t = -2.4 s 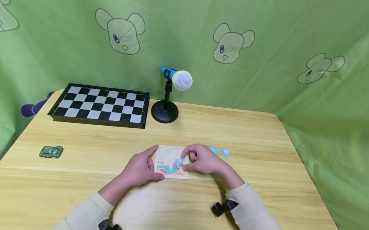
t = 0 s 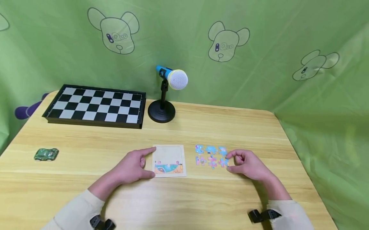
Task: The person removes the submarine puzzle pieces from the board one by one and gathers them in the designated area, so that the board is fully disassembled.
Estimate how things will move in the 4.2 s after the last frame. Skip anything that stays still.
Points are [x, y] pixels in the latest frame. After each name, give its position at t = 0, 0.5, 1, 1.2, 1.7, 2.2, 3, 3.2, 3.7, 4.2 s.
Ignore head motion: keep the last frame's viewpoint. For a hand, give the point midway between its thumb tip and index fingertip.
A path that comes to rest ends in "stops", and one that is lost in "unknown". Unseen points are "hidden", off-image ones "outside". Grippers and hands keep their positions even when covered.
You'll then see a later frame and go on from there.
right hand: [235, 163] [221, 161] [198, 159] [190, 159] [175, 163] [170, 164] [170, 164] [170, 163] [169, 169] [171, 168]

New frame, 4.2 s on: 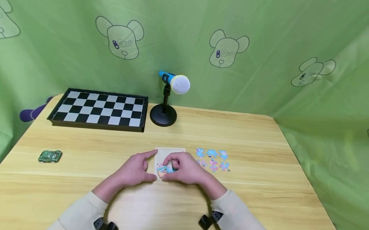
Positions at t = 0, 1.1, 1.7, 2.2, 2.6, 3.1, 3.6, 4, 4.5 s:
teal and orange corner puzzle piece: [163, 171] [197, 176] [202, 179] [202, 180] hidden hidden hidden hidden hidden
right hand: [172, 171] [206, 177] [211, 180] [209, 177] [196, 172] [184, 170] stops

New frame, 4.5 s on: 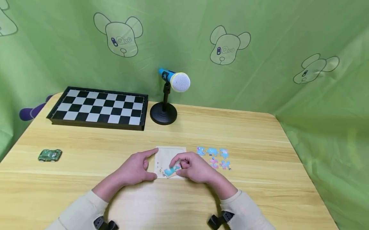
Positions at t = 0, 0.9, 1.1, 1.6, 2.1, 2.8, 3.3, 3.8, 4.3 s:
teal edge puzzle piece: [170, 172] [173, 173] [177, 172] [196, 173] [211, 176] [216, 177] stops
right hand: [183, 169] [184, 173] [189, 173] [207, 174] [221, 177] [226, 178] [218, 175] [196, 170] [190, 167]

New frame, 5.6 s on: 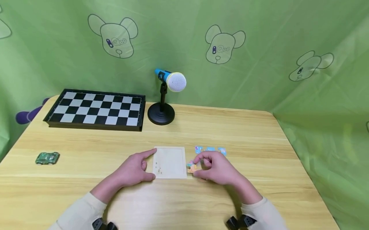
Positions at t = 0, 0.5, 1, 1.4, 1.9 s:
orange corner puzzle piece: [192, 168] [207, 168] [218, 172] [225, 176] [226, 176]
right hand: [203, 169] [218, 169] [229, 173] [235, 176] [236, 177]

